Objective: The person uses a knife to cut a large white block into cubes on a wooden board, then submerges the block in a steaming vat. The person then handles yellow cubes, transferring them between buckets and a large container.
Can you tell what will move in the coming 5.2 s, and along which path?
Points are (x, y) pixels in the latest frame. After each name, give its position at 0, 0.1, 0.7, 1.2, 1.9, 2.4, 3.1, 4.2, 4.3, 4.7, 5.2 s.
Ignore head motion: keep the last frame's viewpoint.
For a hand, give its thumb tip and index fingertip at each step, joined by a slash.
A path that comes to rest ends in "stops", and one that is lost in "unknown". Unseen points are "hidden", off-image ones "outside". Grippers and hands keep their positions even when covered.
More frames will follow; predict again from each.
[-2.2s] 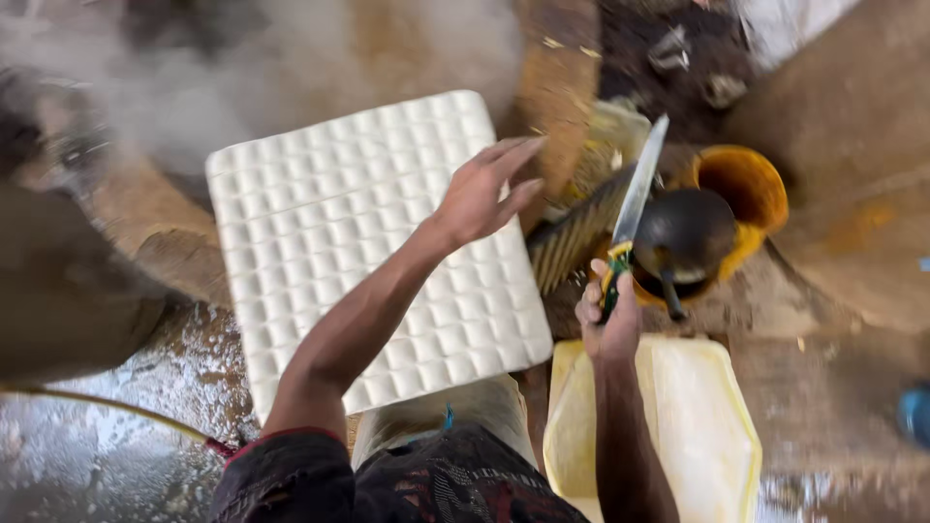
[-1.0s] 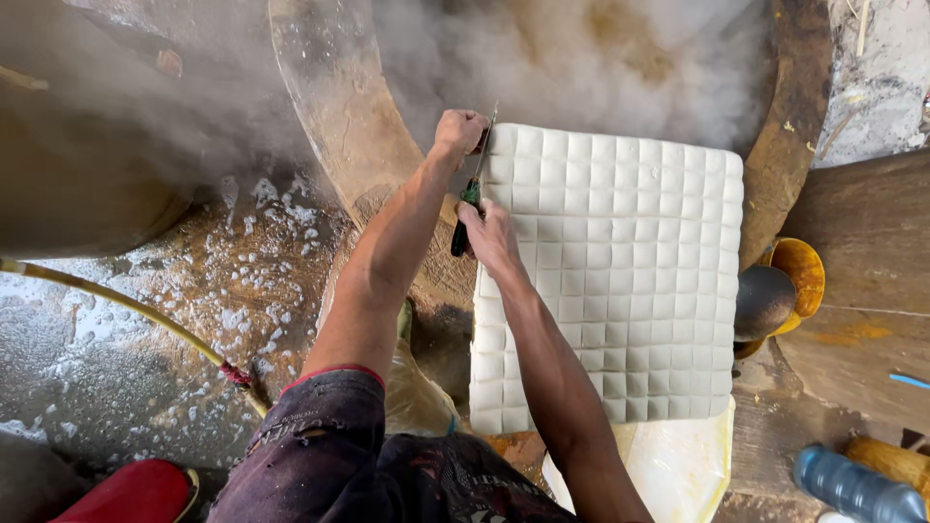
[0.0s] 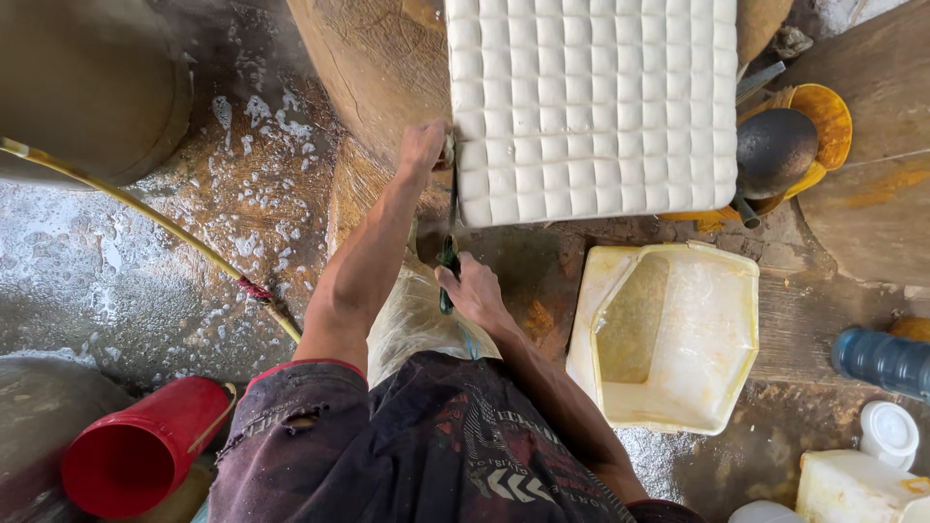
knife with green and yellow handle: (452, 232) (452, 248) (549, 201) (737, 108) outside outside outside outside outside outside outside
white tofu trimmings: (445, 151) (443, 175) (524, 98) hidden hidden hidden hidden hidden hidden hidden hidden
left hand: (452, 119)/(462, 131) (446, 144)/(455, 156) (511, 60)/(527, 71) (793, 49)/(779, 75) outside outside outside outside outside outside outside
right hand: (439, 270)/(457, 271) (443, 289)/(459, 286) (584, 277)/(570, 278) (719, 154)/(707, 148) outside outside outside outside outside outside outside

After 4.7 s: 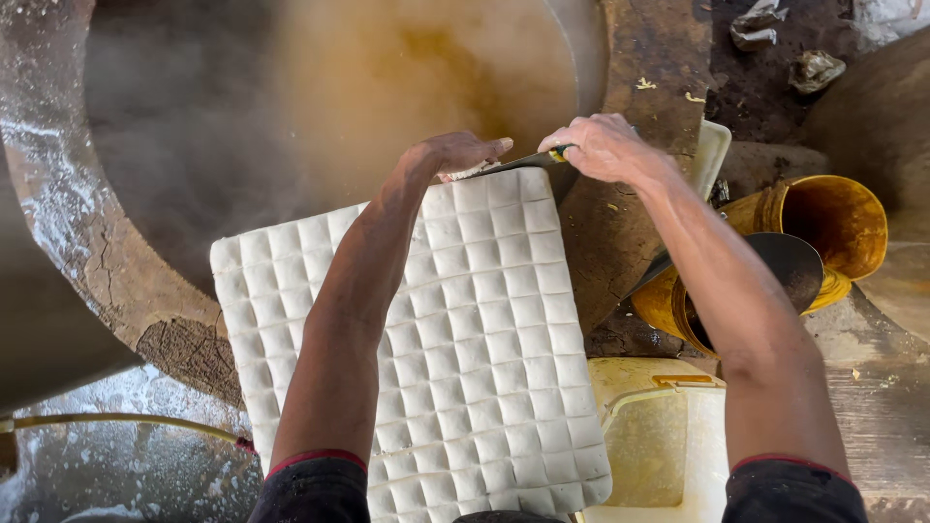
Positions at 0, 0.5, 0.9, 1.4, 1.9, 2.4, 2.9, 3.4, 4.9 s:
knife with green and yellow handle: (541, 158) (700, 154) (799, 239) outside outside outside outside (517, 309) (569, 506)
white tofu trimmings: (465, 171) (652, 136) hidden hidden hidden hidden hidden hidden hidden
left hand: (515, 142)/(501, 163) (692, 114)/(654, 127) (746, 215)/(743, 159) outside outside outside outside outside outside
right hand: (565, 151)/(534, 148) (738, 163)/(716, 150) (811, 284)/(815, 249) outside outside outside outside (532, 331)/(530, 314) outside

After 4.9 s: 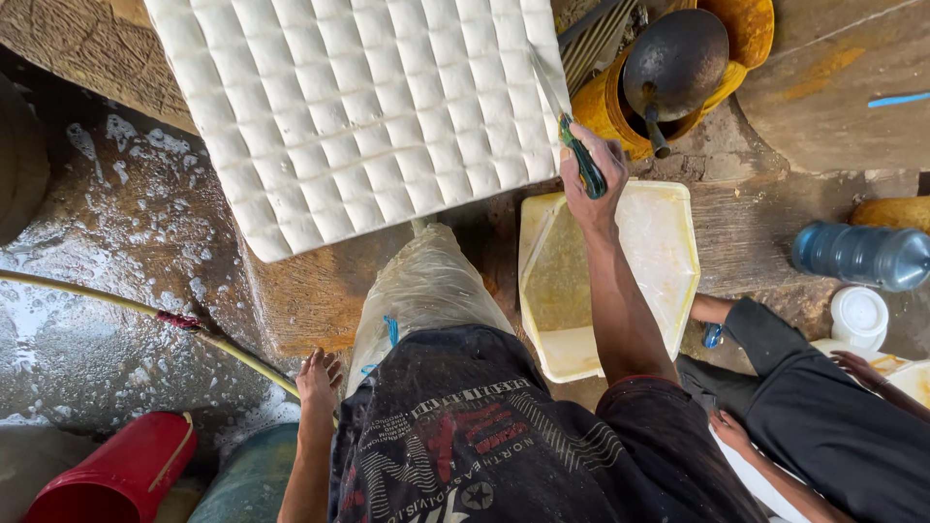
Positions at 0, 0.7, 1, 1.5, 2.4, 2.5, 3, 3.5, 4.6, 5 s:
knife with green and yellow handle: (561, 122) (613, 277) (548, 33) outside (542, 178) (548, 211) (537, 101) outside (535, 270) outside
left hand: (317, 337)/(321, 337) (332, 330)/(330, 326) (312, 296)/(314, 294) (318, 307)/(323, 310) (315, 345)/(318, 343) (321, 351)/(324, 351) (309, 305)/(311, 302) (293, 298)/(301, 301) (304, 349)/(308, 349) (262, 294)/(271, 289)
right hand: (571, 152)/(577, 129) (625, 295)/(632, 275) (560, 70)/(570, 48) outside (548, 208)/(555, 189) (553, 239)/(561, 220) (550, 138)/(562, 119) outside (550, 287)/(557, 269) outside

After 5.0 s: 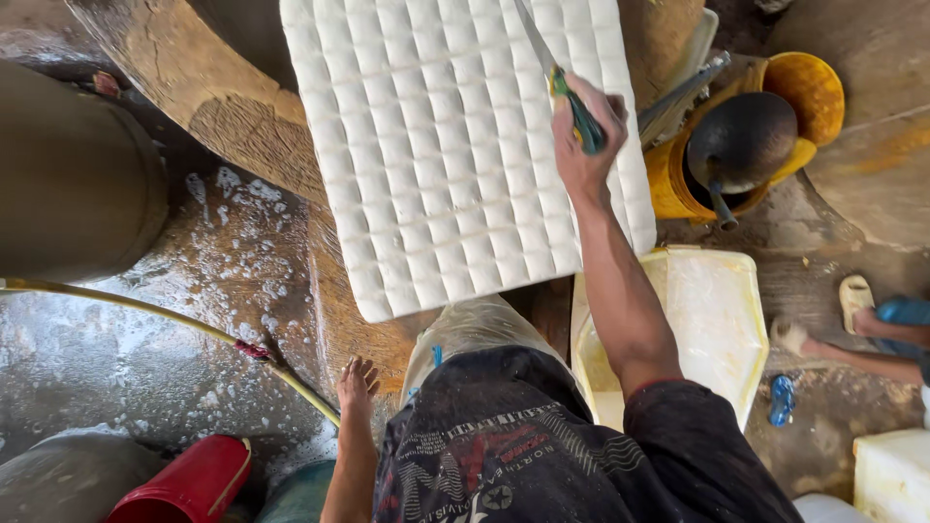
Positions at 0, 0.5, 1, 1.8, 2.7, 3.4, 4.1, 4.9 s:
knife with green and yellow handle: (554, 73) (521, 33) (568, 267) (505, 50) (543, 288) (478, 88) (486, 160) (501, 231)
left hand: (355, 346)/(360, 341) (367, 362)/(374, 362) (351, 384)/(352, 379) (341, 343)/(346, 340) (329, 385)/(331, 381) (322, 350)/(328, 344) (323, 369)/(331, 366) (326, 365)/(332, 359)
right hand: (563, 105)/(571, 80) (530, 58)/(531, 35) (572, 292)/(579, 277) (513, 77)/(517, 57) (548, 314)/(554, 298) (491, 117)/(494, 97) (493, 186)/(493, 166) (513, 258)/(520, 247)

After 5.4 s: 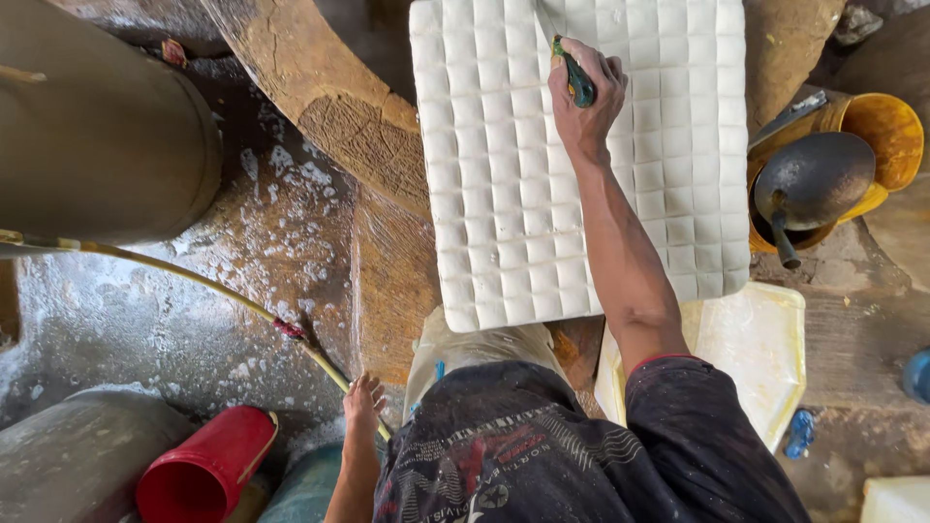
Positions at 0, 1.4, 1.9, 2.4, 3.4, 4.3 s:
knife with green and yellow handle: (557, 44) (554, 130) (529, 109) (551, 344) (492, 51) (537, 426)
left hand: (364, 361)/(367, 359) (350, 350)/(355, 345) (354, 362)/(360, 361) (338, 387)/(341, 382) (334, 356)/(342, 353) (333, 404)/(342, 401)
right hand: (562, 62)/(562, 43) (558, 154)/(567, 140) (535, 133)/(536, 113) (553, 370)/(561, 360) (499, 62)/(499, 50) (541, 447)/(551, 434)

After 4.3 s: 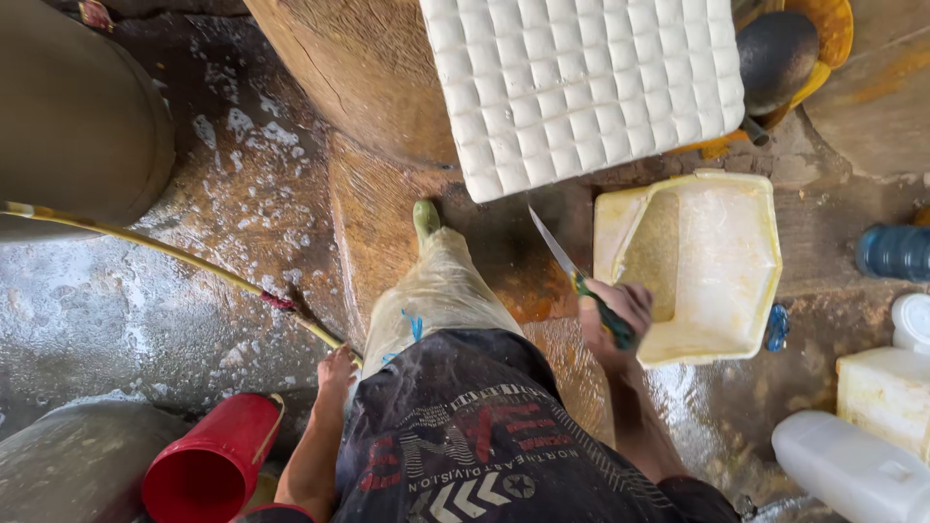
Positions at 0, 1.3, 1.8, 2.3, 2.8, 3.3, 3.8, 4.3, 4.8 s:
knife with green and yellow handle: (575, 278) (506, 153) (529, 285) (546, 138) outside outside outside outside outside
left hand: (350, 336)/(357, 334) (323, 303)/(326, 302) (418, 261)/(413, 234) (541, 152)/(522, 162) (406, 206)/(376, 209) (484, 300)/(471, 312) (472, 272)/(460, 282) (482, 262)/(471, 270) (462, 261)/(452, 271)
right hand: (583, 296)/(592, 280) (510, 180)/(515, 161) (548, 309)/(549, 291) (612, 139)/(594, 87) outside outside outside outside outside

